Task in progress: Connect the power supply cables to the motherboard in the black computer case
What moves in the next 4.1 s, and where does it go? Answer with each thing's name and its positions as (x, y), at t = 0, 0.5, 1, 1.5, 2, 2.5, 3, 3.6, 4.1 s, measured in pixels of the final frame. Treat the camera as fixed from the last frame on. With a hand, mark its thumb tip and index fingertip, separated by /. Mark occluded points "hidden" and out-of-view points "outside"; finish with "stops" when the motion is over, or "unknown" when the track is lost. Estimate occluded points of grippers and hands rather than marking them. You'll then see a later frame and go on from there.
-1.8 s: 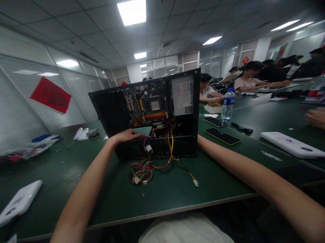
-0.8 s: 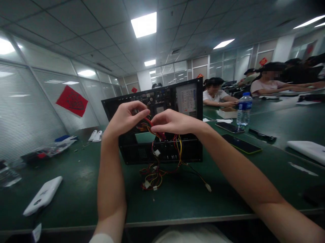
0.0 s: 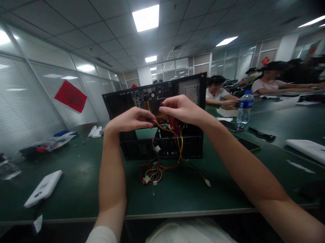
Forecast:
black motherboard power connector with multicolored wires: (160, 116) (158, 104) (160, 107) (160, 109) (162, 111) (157, 111) (155, 123) (151, 129) (155, 123)
left hand: (154, 127)/(158, 122) (160, 118)/(161, 95) (161, 119)/(164, 100) (160, 120)/(164, 102) (163, 121)/(166, 104) (159, 120)/(161, 106) (155, 121)/(157, 121) (147, 123)/(155, 121) (154, 123)/(162, 118)
right hand: (157, 111)/(162, 116) (160, 109)/(161, 106) (162, 115)/(156, 109) (161, 119)/(155, 112) (164, 116)/(156, 115) (168, 109)/(158, 94) (159, 126)/(158, 127) (153, 150)/(158, 145) (153, 135)/(163, 128)

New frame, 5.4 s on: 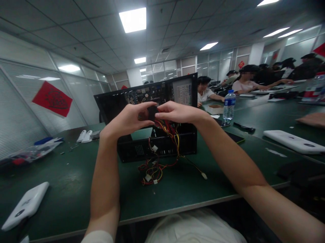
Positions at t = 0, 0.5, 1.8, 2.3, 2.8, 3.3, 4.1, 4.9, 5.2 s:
black motherboard power connector with multicolored wires: (152, 113) (153, 112) (146, 111) (148, 117) (155, 122) (153, 126) stops
left hand: (155, 124)/(157, 105) (156, 124)/(158, 105) (150, 119)/(147, 105) (151, 122)/(152, 115) (152, 126)/(152, 129) (155, 130)/(153, 135) (155, 129)/(152, 130) stops
right hand: (154, 118)/(159, 123) (153, 118)/(157, 124) (150, 107)/(149, 112) (152, 120)/(146, 119) (157, 120)/(157, 120) (158, 126)/(157, 124) unknown

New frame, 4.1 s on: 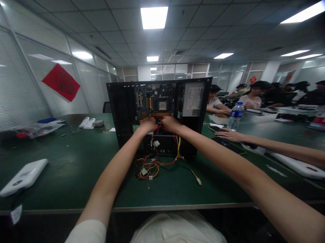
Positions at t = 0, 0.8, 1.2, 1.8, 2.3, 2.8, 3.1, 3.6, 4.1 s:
left hand: (158, 126)/(155, 127) (158, 126)/(156, 130) (158, 127)/(156, 129) (158, 127)/(157, 129) (160, 124)/(156, 128) (159, 123)/(157, 125) (159, 123)/(157, 125) (159, 123)/(156, 124) (158, 119)/(156, 123)

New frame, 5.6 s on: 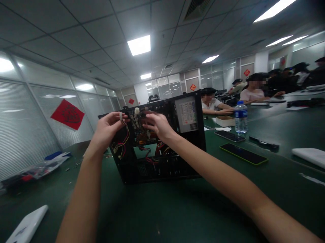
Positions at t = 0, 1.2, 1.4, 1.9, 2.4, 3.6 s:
red, yellow and black cable bundle with white plugs: (130, 132) (145, 158) (146, 161) (147, 165) (146, 160) (154, 157)
left hand: (129, 122)/(126, 117) (139, 149)/(145, 144) (136, 150)/(140, 147) (125, 164)/(131, 157) unknown
right hand: (147, 116)/(145, 113) (148, 145)/(142, 142) (148, 155)/(146, 153) (160, 172)/(145, 163) (152, 152)/(150, 151) (238, 131)/(235, 135)

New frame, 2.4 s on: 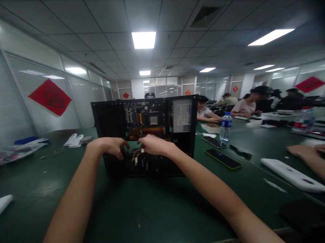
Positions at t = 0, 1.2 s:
red, yellow and black cable bundle with white plugs: (136, 155) (143, 153)
right hand: (143, 147)/(141, 146) (222, 139)/(219, 142)

